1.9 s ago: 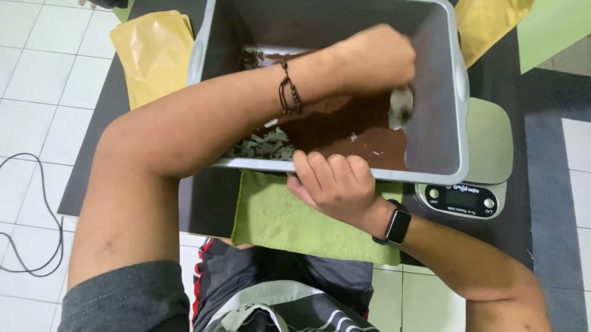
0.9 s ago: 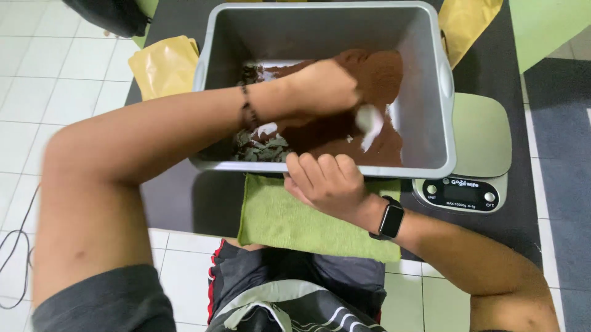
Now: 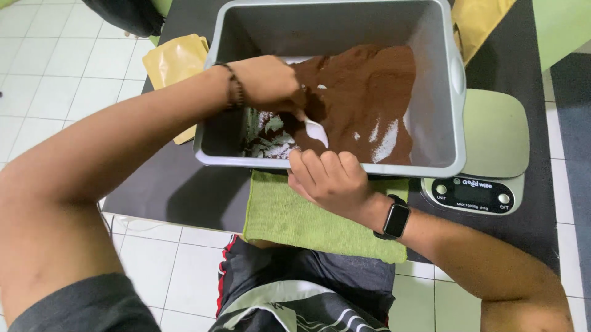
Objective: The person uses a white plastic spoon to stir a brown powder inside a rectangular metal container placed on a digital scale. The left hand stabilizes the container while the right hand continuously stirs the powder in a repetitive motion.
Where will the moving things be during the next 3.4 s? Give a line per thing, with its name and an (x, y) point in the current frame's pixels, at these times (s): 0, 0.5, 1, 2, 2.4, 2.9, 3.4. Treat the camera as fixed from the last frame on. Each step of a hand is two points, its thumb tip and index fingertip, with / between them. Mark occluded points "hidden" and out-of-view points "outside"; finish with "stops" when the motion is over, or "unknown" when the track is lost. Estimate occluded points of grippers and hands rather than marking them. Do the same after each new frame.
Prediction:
white plastic spoon: (310, 126) (305, 129) (352, 108) (390, 53) (392, 59) (347, 99) (348, 97)
gray rectangular container: (332, 89) (331, 85) (329, 85) (306, 82) (305, 91) (319, 100) (321, 94)
left hand: (308, 117)/(298, 107) (309, 108)/(284, 90) (345, 97)/(331, 85) (383, 47)/(375, 48) (378, 34)/(373, 47) (332, 95)/(329, 101) (324, 102)/(323, 106)
right hand: (295, 164)/(298, 152) (291, 165)/(298, 150) (288, 166)/(296, 150) (280, 191)/(283, 146) (290, 173)/(299, 163) (288, 182)/(293, 153) (295, 169)/(295, 149)

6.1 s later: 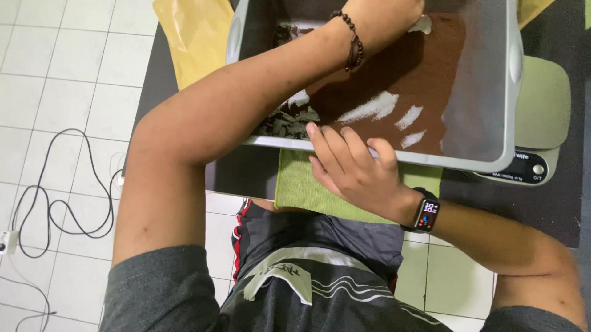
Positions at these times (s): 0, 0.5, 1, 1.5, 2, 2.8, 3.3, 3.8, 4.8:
white plastic spoon: (420, 24) hidden hidden hidden (434, 31) (437, 48) (436, 71) (441, 51) (421, 42)
right hand: (312, 158)/(312, 127) (319, 166)/(311, 141) (313, 168)/(310, 142) (313, 171)/(309, 147) (314, 168)/(309, 148) (311, 175)/(309, 150) (310, 176)/(307, 149) (312, 175)/(310, 148) (314, 169)/(310, 146)

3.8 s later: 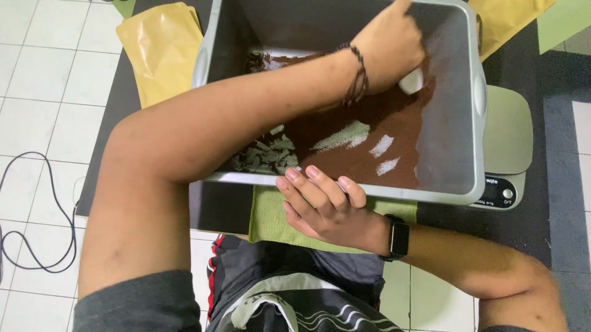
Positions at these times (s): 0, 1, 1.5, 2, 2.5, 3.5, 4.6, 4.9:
white plastic spoon: (410, 78) (391, 70) (381, 65) (398, 88) (409, 58) (345, 71) hidden hidden
left hand: (402, 58)/(397, 65) (373, 26)/(368, 48) (379, 67)/(368, 50) (393, 77)/(388, 80) (391, 53)/(383, 65) (369, 61)/(366, 56) (385, 57)/(382, 65) (398, 67)/(390, 72)
right hand: (284, 206)/(281, 179) (286, 200)/(280, 177) (286, 196)/(281, 178) (286, 197)/(280, 178) (286, 201)/(280, 179) (287, 194)/(280, 178) (284, 202)/(279, 179) (287, 198)/(282, 179)

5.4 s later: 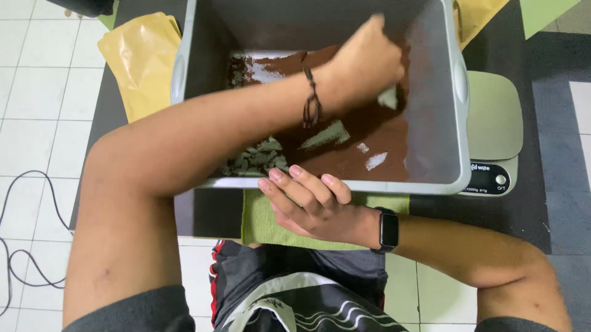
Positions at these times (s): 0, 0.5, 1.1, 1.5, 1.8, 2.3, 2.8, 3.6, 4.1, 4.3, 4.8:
white plastic spoon: (389, 94) (398, 114) (390, 97) (381, 74) (388, 73) (386, 82) (385, 61) (383, 66) (382, 70) (385, 55) (331, 51)
left hand: (381, 78)/(372, 84) (389, 92)/(376, 102) (378, 87)/(371, 90) (360, 64)/(355, 65) (369, 62)/(362, 69) (372, 67)/(364, 80) (376, 59)/(365, 71) (360, 54)/(353, 58) (373, 52)/(368, 64) (362, 42)/(364, 58) (359, 46)/(353, 38)
right hand: (272, 197)/(263, 182) (276, 196)/(264, 182) (278, 197)/(264, 182) (277, 200)/(263, 183) (276, 197)/(263, 182) (274, 198)/(264, 182) (272, 203)/(262, 182) (272, 205)/(264, 181) (270, 208)/(262, 183) (269, 210)/(262, 185) (275, 208)/(261, 185)

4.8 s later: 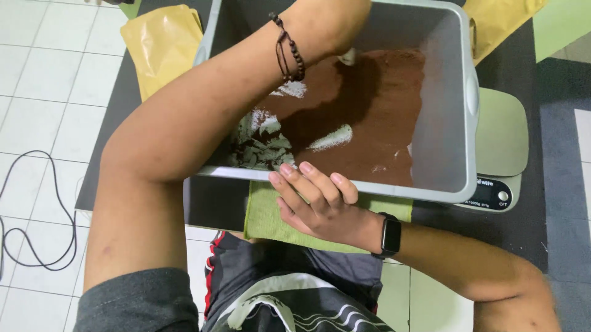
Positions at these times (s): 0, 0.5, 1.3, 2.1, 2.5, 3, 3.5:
white plastic spoon: (347, 55) (347, 58) (347, 61) (367, 77) (272, 127) (403, 80) (399, 91)
gray rectangular container: (336, 96) (335, 95) (350, 101) (351, 105) (353, 104) (348, 97) (349, 94)
left hand: (375, 54)/(370, 45) (343, 37)/(350, 29) (339, 53)/(333, 52) (347, 80)/(338, 77) (270, 113)/(265, 102) (375, 85)/(372, 93) (397, 82)/(389, 78)

